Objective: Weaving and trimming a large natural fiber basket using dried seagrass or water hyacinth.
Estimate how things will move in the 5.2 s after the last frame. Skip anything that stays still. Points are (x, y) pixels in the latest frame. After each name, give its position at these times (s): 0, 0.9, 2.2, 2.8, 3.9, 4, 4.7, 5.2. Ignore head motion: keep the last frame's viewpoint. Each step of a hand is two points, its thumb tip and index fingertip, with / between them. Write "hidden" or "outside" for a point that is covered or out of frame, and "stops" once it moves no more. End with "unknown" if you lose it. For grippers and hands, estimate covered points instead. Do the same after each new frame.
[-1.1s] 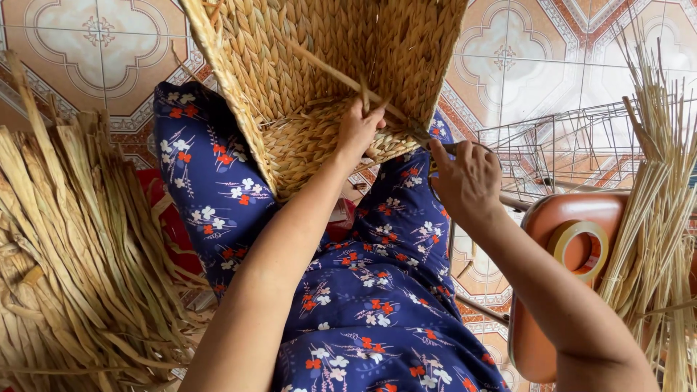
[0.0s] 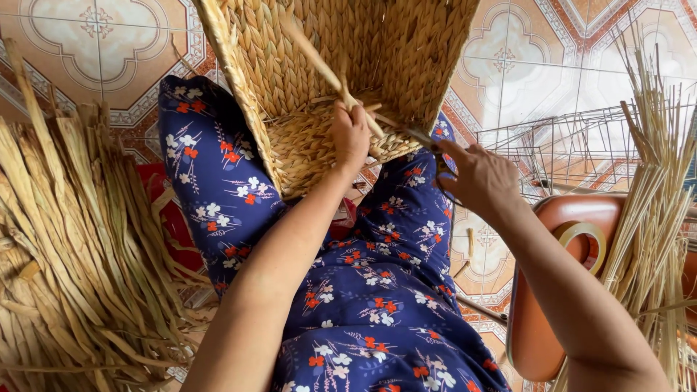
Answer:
metal scissors: (433, 148) (421, 149) (441, 144) (435, 177) (422, 174) (415, 165) (386, 159) (380, 157)
dried fiber strand with trimmings: (330, 76) (387, 75) (437, 88) (448, 127) (388, 80) (382, 75) (379, 73) (351, 60)
left hand: (364, 99)/(369, 103) (392, 114)/(386, 121) (405, 120)/(398, 126) (410, 141)/(399, 138) (373, 120)/(365, 123) (371, 117)/(363, 119) (364, 116)/(361, 120) (333, 102)/(329, 108)
right hand: (439, 179)/(440, 146) (422, 180)/(429, 147) (453, 169)/(448, 138) (434, 203)/(440, 168) (424, 198)/(429, 168) (417, 195)/(425, 160) (390, 180)/(390, 148) (384, 179)/(386, 150)

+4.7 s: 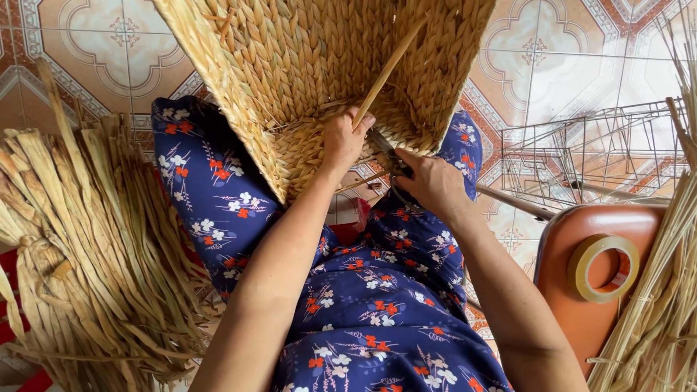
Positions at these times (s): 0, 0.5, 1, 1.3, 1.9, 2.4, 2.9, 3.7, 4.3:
large woven fiber basket: (327, 76) (332, 65) (324, 67) (329, 66) (334, 57) (338, 55) (335, 57) (327, 68) (328, 67)
metal scissors: (394, 160) (388, 158) (382, 156) (381, 145) (404, 132) (397, 111) (396, 103) (367, 147) (353, 144)
dried fiber strand with trimmings: (388, 71) (360, 58) (378, 66) (370, 61) (348, 29) (402, 35) (399, 29) (362, 47) (360, 54)
left hand: (373, 116)/(370, 120) (341, 101)/(338, 108) (355, 114)/(344, 114) (351, 109)/(341, 110) (363, 76)/(356, 75) (376, 86)/(374, 92) (371, 74)/(370, 78) (328, 101)/(325, 91) (321, 109)/(319, 100)
right hand: (398, 181)/(399, 148) (393, 180)/(395, 151) (380, 185)/(391, 149) (379, 173)/(390, 132) (393, 163)/(411, 118) (406, 138)/(410, 108) (398, 141)/(401, 125) (368, 174)/(375, 141) (352, 166)/(357, 135)

